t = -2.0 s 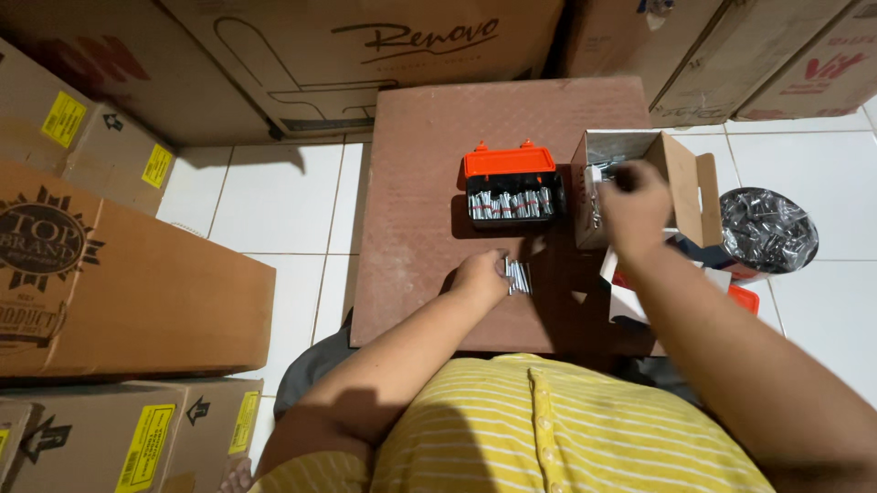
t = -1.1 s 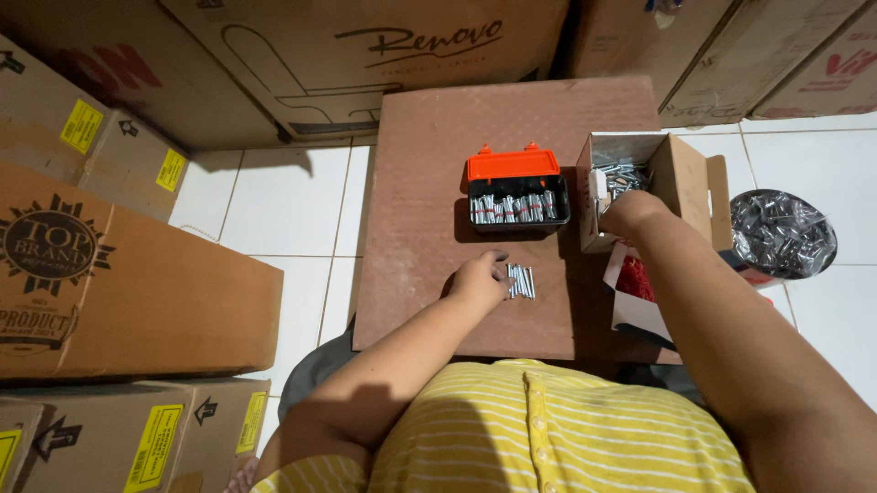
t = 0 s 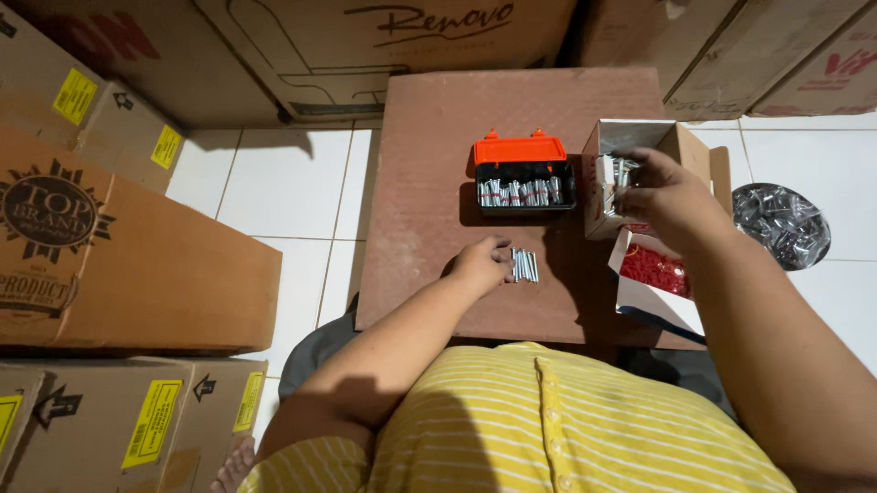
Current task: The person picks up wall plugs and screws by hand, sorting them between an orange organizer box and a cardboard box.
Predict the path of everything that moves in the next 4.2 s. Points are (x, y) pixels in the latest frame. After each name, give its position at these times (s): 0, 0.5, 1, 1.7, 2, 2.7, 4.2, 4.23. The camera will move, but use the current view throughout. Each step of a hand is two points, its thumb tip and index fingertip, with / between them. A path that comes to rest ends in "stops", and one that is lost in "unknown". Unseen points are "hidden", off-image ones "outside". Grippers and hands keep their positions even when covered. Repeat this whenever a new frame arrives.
left hand: (513, 263)/(509, 241) (508, 264)/(508, 245) (506, 265)/(506, 246) (509, 263)/(508, 247) (503, 264)/(502, 255) (521, 267)/(518, 259) (529, 248)/(528, 255) (529, 249)/(529, 255)
right hand: (621, 197)/(615, 153) (538, 245)/(537, 231) (532, 256)/(522, 239) (521, 264)/(521, 255) (536, 269)/(542, 278) (518, 268)/(519, 260) (514, 293)/(520, 231) (516, 291)/(520, 232)

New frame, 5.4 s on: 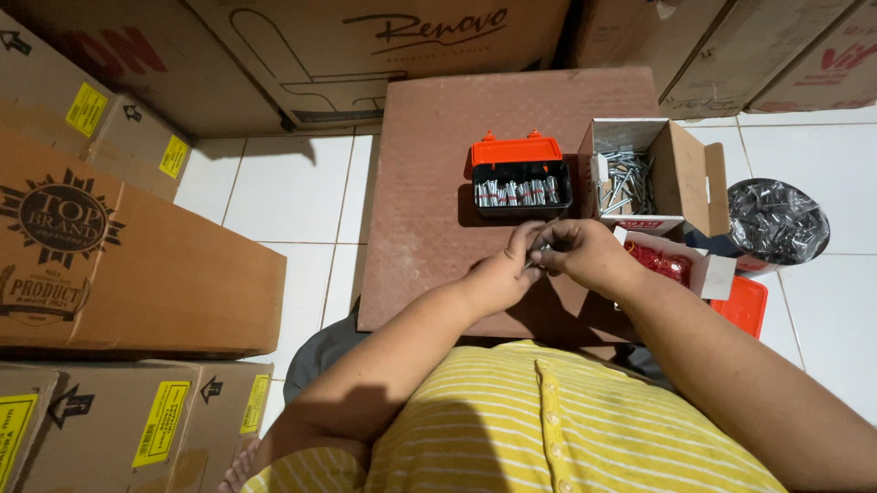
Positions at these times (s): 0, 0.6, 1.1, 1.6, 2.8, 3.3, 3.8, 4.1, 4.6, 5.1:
red rubber band: hidden hidden hidden hidden hidden hidden hidden (637, 253) (569, 260) (562, 264)
left hand: (545, 269)/(547, 223) (539, 267)/(538, 265) (537, 249)/(540, 254) (537, 255)/(535, 261) (529, 270)/(528, 263) (533, 264)/(519, 270) (532, 262)/(524, 264) (543, 256)/(540, 257) (552, 264)/(560, 260) (547, 253)/(553, 262)
right hand: (532, 256)/(531, 248) (532, 248)/(532, 239) (521, 277)/(528, 218) (521, 286)/(524, 225) (527, 258)/(528, 243) (665, 263)/(651, 264) (643, 272)/(658, 262) (640, 249)/(636, 240) (563, 271)/(560, 251) (565, 272)/(557, 257)

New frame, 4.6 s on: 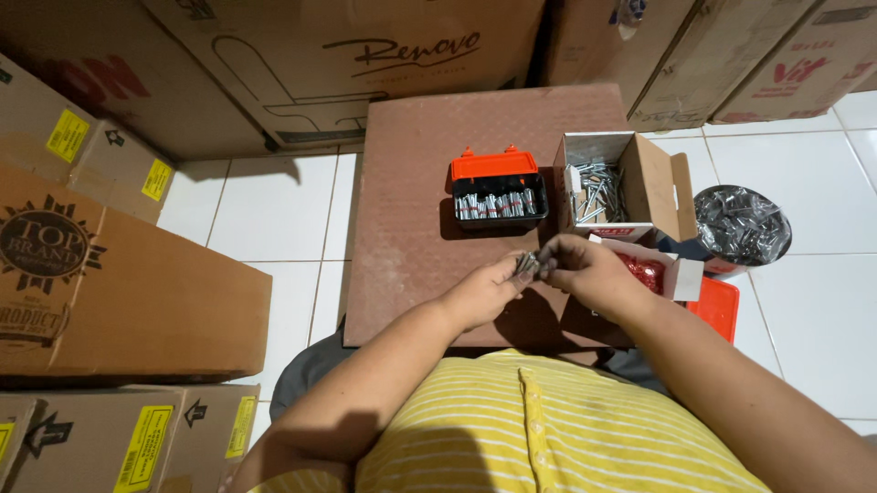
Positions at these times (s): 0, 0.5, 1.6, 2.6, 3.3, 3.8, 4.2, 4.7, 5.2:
bundle of silver screws: (525, 264) (516, 255) (517, 268) (525, 275) (533, 271) (515, 255) (517, 264) (520, 271) (507, 253)
left hand: (528, 272)/(535, 269) (523, 262)/(529, 270) (534, 265)/(534, 274) (525, 294)/(527, 296) (525, 289)/(534, 279) (524, 266)/(518, 274) (535, 268)/(519, 277) (535, 278)/(522, 287) (522, 259)/(518, 267)
right hand: (539, 278)/(535, 260) (541, 280)/(532, 266) (515, 292)/(513, 242) (524, 285)/(519, 263) (532, 286)/(526, 273) (541, 284)/(532, 233) (514, 301)/(518, 241) (518, 304)/(524, 252) (521, 294)/(534, 251)

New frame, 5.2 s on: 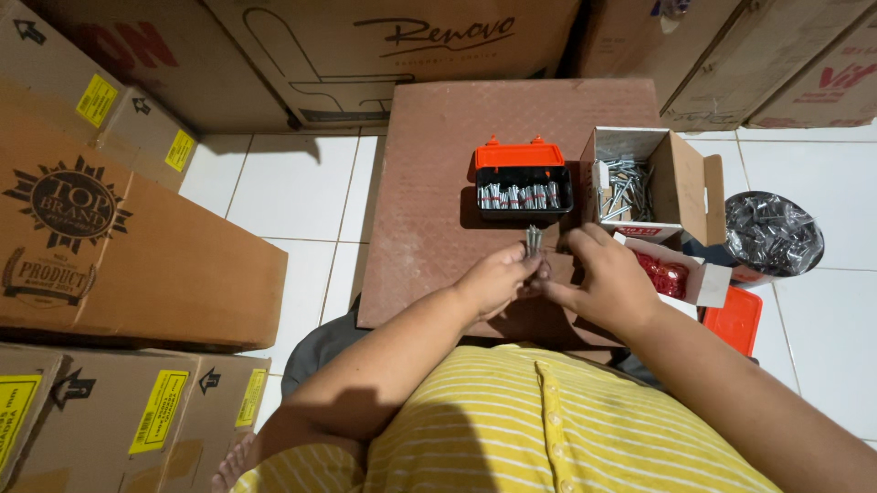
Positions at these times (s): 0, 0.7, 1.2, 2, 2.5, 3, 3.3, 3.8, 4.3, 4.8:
bundle of silver screws: (533, 246) (553, 265) (556, 264) (543, 242) (553, 266) (522, 237) (532, 237) (548, 258) (553, 268) (532, 247)
red rubber band: hidden hidden hidden hidden hidden hidden (565, 239) (560, 247) (553, 265) (553, 258)
left hand: (549, 254)/(543, 261) (536, 272)/(554, 247) (533, 275)/(554, 254) (534, 260)/(546, 235) (537, 274)/(538, 273) (535, 244)/(536, 252) (538, 247)/(541, 250) (526, 270)/(531, 263) (535, 276)/(546, 271) (545, 252)/(539, 262)
right hand: (544, 289)/(561, 247) (584, 264)/(568, 221) (542, 282)/(549, 264) (590, 254)/(573, 217) (551, 275)/(551, 248) (568, 291)/(577, 298) (607, 243)/(611, 248) (566, 270)/(557, 239) (553, 280)/(544, 256) (559, 288)/(559, 275)

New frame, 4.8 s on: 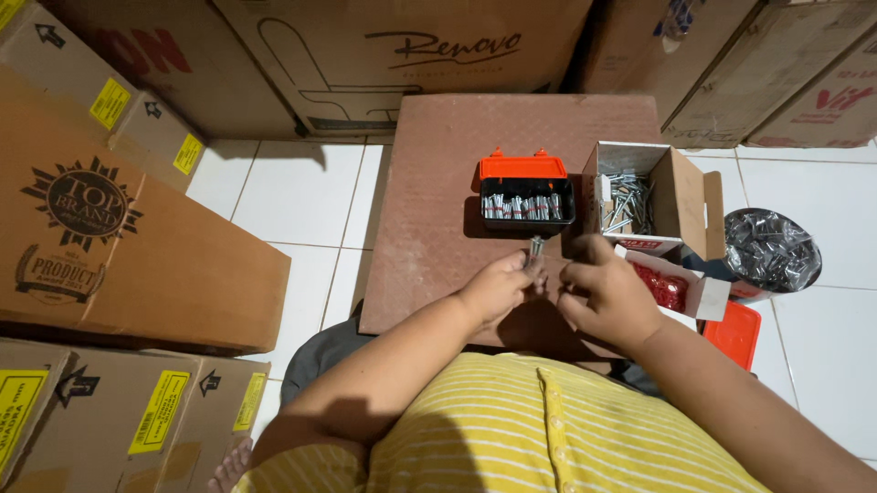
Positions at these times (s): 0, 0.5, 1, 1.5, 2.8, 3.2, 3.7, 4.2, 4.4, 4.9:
bundle of silver screws: (534, 256) (538, 252) (550, 272) (552, 275) (515, 204) stops
left hand: (547, 261)/(541, 271) (544, 260)/(546, 268) (526, 281)/(531, 278) (532, 284)/(531, 282) (478, 287)/(477, 269) (485, 289)/(475, 266) stops
right hand: (561, 296)/(561, 283) (604, 253)/(594, 252) (559, 289)/(556, 259) (550, 284)/(546, 261) (516, 205)/(526, 199) (516, 209)/(525, 211) (621, 195)/(624, 186) (624, 193)/(628, 196) (634, 198)/(632, 201) (624, 194)/(625, 177)

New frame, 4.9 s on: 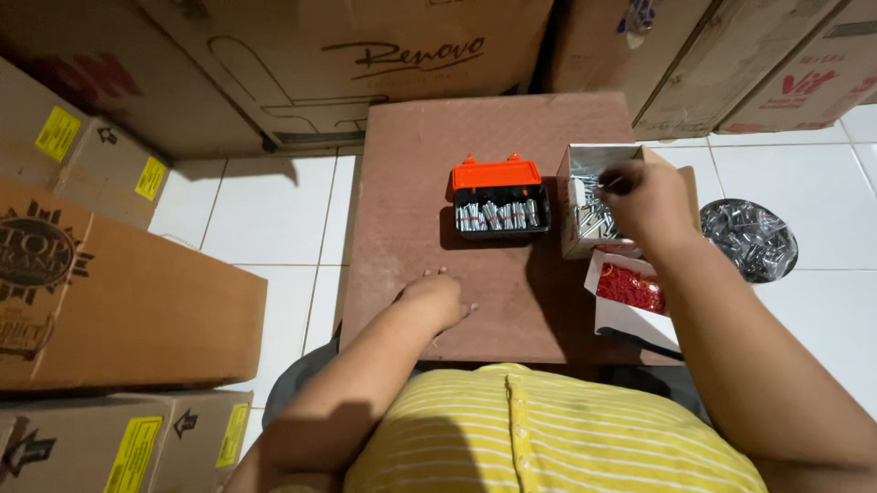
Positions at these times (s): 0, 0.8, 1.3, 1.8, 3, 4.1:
left hand: (469, 305)/(456, 280) (489, 306)/(491, 261) (486, 305)/(489, 281) (492, 304)/(491, 278) (499, 312)/(497, 286) (494, 299)/(498, 276)
right hand: (601, 198)/(601, 181) (497, 276)/(497, 259) (505, 282)/(505, 271) (501, 267)/(510, 259) (608, 210)/(612, 215) (508, 298)/(515, 279)

